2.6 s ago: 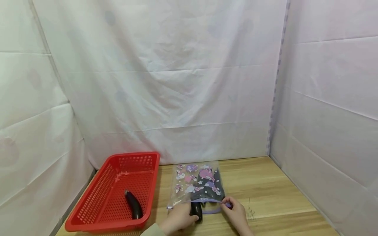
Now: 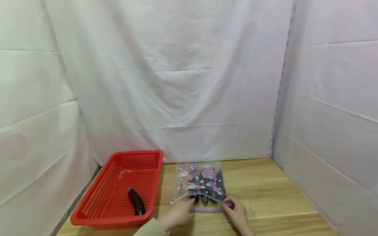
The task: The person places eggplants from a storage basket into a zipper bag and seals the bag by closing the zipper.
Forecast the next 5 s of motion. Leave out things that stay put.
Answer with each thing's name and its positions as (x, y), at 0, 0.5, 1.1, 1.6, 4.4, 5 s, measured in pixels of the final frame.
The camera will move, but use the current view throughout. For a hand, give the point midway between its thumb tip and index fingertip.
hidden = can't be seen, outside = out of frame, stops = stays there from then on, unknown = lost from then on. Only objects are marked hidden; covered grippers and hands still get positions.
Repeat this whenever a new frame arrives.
dark purple eggplant: (138, 201) (138, 201) (138, 201) (138, 201) (141, 192) (142, 191)
left hand: (193, 209) (178, 214) (145, 188) (141, 188) (141, 195) (141, 195)

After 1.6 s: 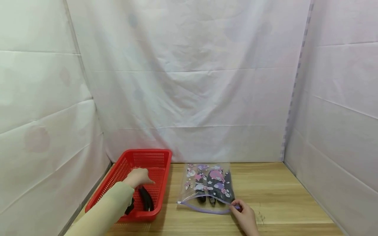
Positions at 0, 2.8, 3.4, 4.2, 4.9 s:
dark purple eggplant: (146, 197) (149, 189) (151, 188) (149, 184) (149, 180)
left hand: (149, 186) (150, 192) (150, 192) (149, 185) (152, 178)

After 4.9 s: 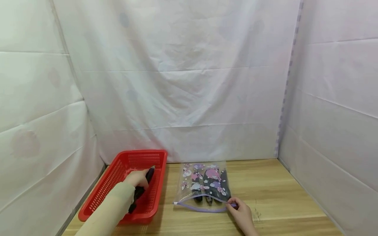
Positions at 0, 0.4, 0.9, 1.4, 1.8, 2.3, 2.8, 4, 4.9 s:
dark purple eggplant: (145, 182) (145, 181) (145, 181) (143, 182) (143, 183) (145, 183) (146, 182) (148, 183) (155, 186)
left hand: (148, 179) (148, 179) (148, 180) (147, 180) (148, 180) (149, 180) (149, 178) (151, 178) (158, 181)

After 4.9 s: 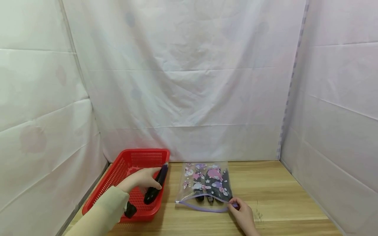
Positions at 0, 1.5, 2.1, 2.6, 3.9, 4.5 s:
dark purple eggplant: (158, 184) (169, 197) (179, 208) (183, 219) (186, 218) (188, 213)
left hand: (160, 180) (174, 191) (184, 203) (188, 216) (189, 217) (193, 203)

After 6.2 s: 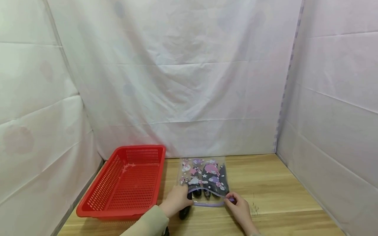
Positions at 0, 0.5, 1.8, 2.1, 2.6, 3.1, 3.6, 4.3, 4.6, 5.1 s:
dark purple eggplant: (187, 200) (188, 200) (188, 187) (188, 183) (188, 183) (188, 183) (188, 183) hidden hidden hidden
left hand: (190, 201) (189, 206) (188, 198) (188, 195) (184, 196) (183, 203) (182, 204) (178, 204) stops
right hand: (226, 200) (226, 201) (226, 201) (226, 201) (228, 201) (232, 201) (229, 202) (199, 204) (185, 206) (182, 204)

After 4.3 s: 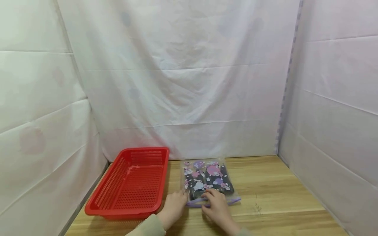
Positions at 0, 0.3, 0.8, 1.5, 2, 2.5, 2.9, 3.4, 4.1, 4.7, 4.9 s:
right hand: (203, 204) (189, 206) (187, 203) (186, 205) (185, 204) (184, 203) (187, 204) stops

